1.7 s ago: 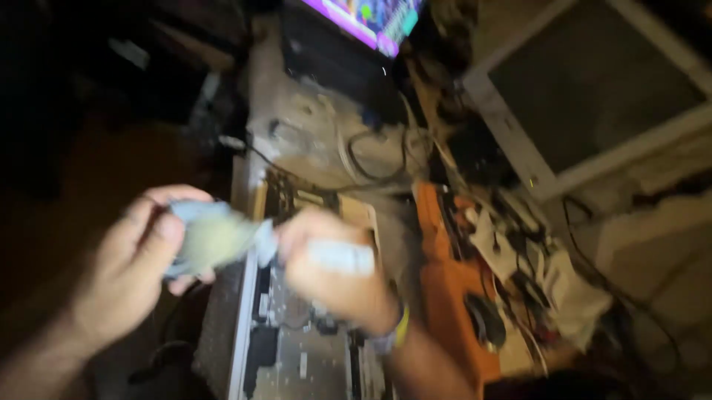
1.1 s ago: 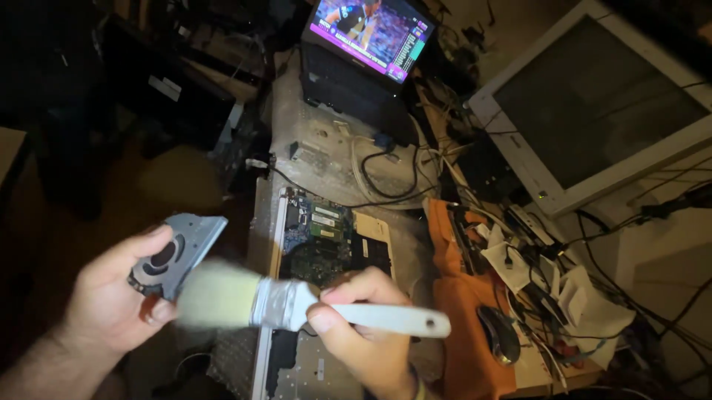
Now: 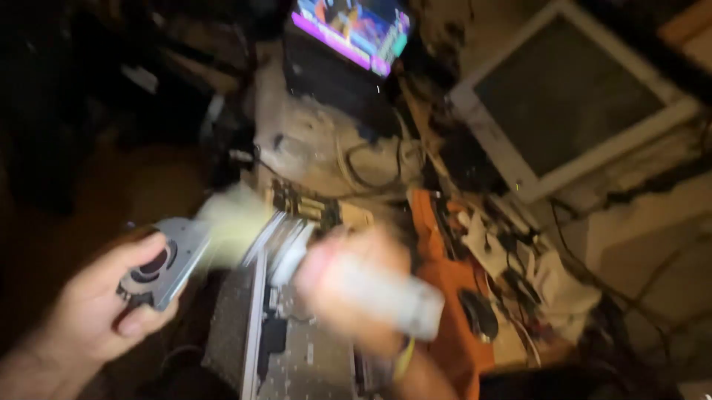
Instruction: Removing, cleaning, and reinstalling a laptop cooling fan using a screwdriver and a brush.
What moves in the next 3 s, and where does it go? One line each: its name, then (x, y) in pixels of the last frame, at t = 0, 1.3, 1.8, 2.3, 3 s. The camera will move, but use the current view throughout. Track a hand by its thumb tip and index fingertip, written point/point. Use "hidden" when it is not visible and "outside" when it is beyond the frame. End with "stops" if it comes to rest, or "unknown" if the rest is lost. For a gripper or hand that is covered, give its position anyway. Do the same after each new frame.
laptop cooling fan: (164, 262) (190, 247) (197, 217) (202, 214) (180, 235)
white-handled paintbrush: (311, 261) (274, 240) (291, 228) (269, 255) (265, 285)
left hand: (159, 270)/(171, 269) (164, 237)/(179, 247) (171, 212)/(181, 224) (169, 206)/(175, 225) (146, 226)/(179, 226)
right hand: (317, 269)/(315, 287) (278, 229)/(292, 241) (274, 227)/(291, 251) (270, 225)/(291, 245) (266, 278)/(279, 286)

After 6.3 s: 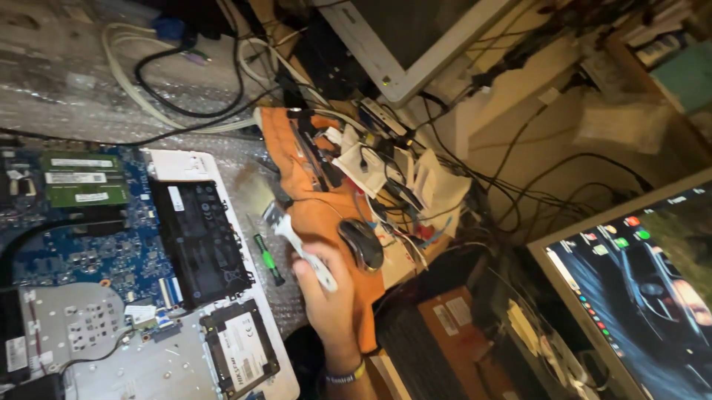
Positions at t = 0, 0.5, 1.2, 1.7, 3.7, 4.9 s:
laptop cooling fan: hidden hidden outside (151, 386) (85, 286) (121, 329)
white-handled paintbrush: (287, 230) (277, 212) stops
left hand: (336, 379)/(345, 358) (300, 258)/(292, 229) outside/(92, 357) (155, 380)/(192, 372) (35, 331)/(102, 222) (33, 329)/(73, 257)
right hand: (299, 264)/(304, 251) (296, 253)/(281, 229) outside/(191, 312) outside/(151, 299) (158, 279)/(183, 261) (154, 284)/(168, 248)

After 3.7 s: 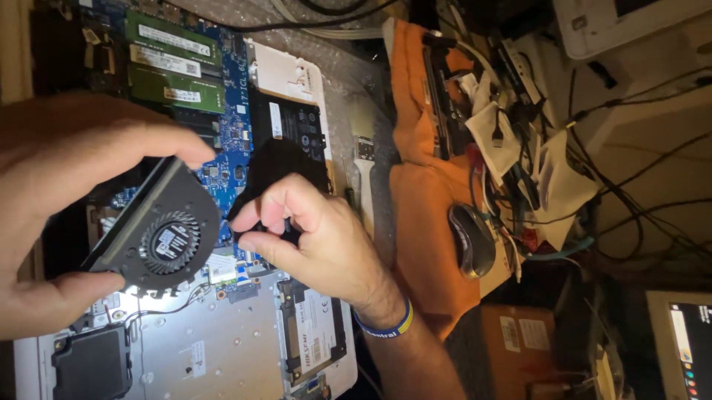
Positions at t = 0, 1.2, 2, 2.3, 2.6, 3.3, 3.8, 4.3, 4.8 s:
laptop cooling fan: (161, 231) (179, 244) (176, 254) (172, 255) (168, 256) (164, 255) (179, 252) (178, 251) (176, 257)
left hand: (99, 272)/(193, 152) (95, 219)/(142, 153) (92, 223)/(135, 157) (93, 225)/(137, 160) (94, 225)/(137, 160) (98, 230)/(140, 164) (97, 233)/(137, 168) stops
right hand: (244, 240)/(279, 226) (237, 241)/(262, 203) (231, 233)/(264, 215) (232, 235)/(258, 222) (227, 231)/(262, 223) (233, 235)/(234, 224) (232, 229)/(238, 226) (238, 228)/(240, 228) (230, 227)/(236, 232)

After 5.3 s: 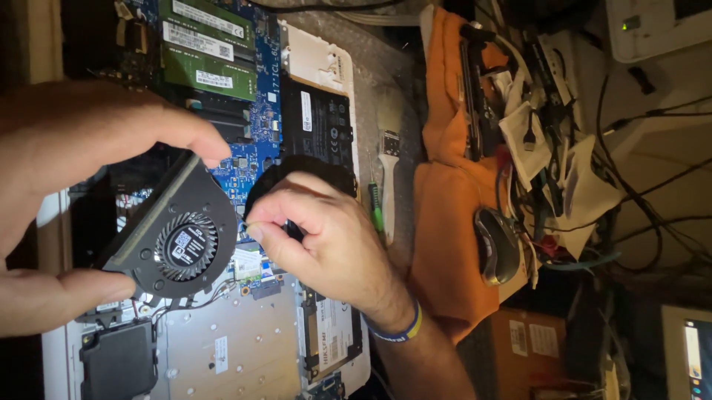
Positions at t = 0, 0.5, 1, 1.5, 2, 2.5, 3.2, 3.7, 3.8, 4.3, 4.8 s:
laptop cooling fan: (177, 234) (172, 228) (170, 225) (169, 226) (167, 225) (167, 224) (166, 226) (165, 228) (165, 227) (160, 225) (160, 222)
left hand: (116, 256)/(193, 137) (112, 275)/(201, 147) (107, 270)/(199, 147) (107, 269)/(198, 145) (107, 271)/(193, 141) (107, 270)/(195, 146) (106, 272)/(193, 149) (107, 271)/(191, 148) (106, 269)/(191, 147) (101, 268)/(184, 141) (98, 265)/(182, 145)

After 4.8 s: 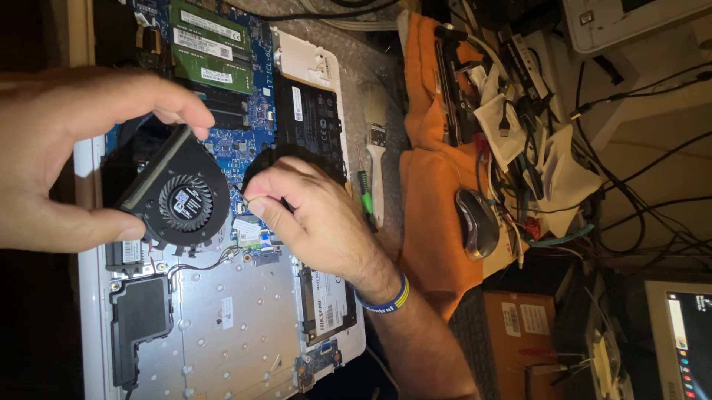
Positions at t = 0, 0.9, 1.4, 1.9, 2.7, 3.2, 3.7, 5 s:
left hand: (129, 228)/(197, 126) (131, 231)/(198, 126) (128, 233)/(192, 126) (133, 239)/(193, 130) stops

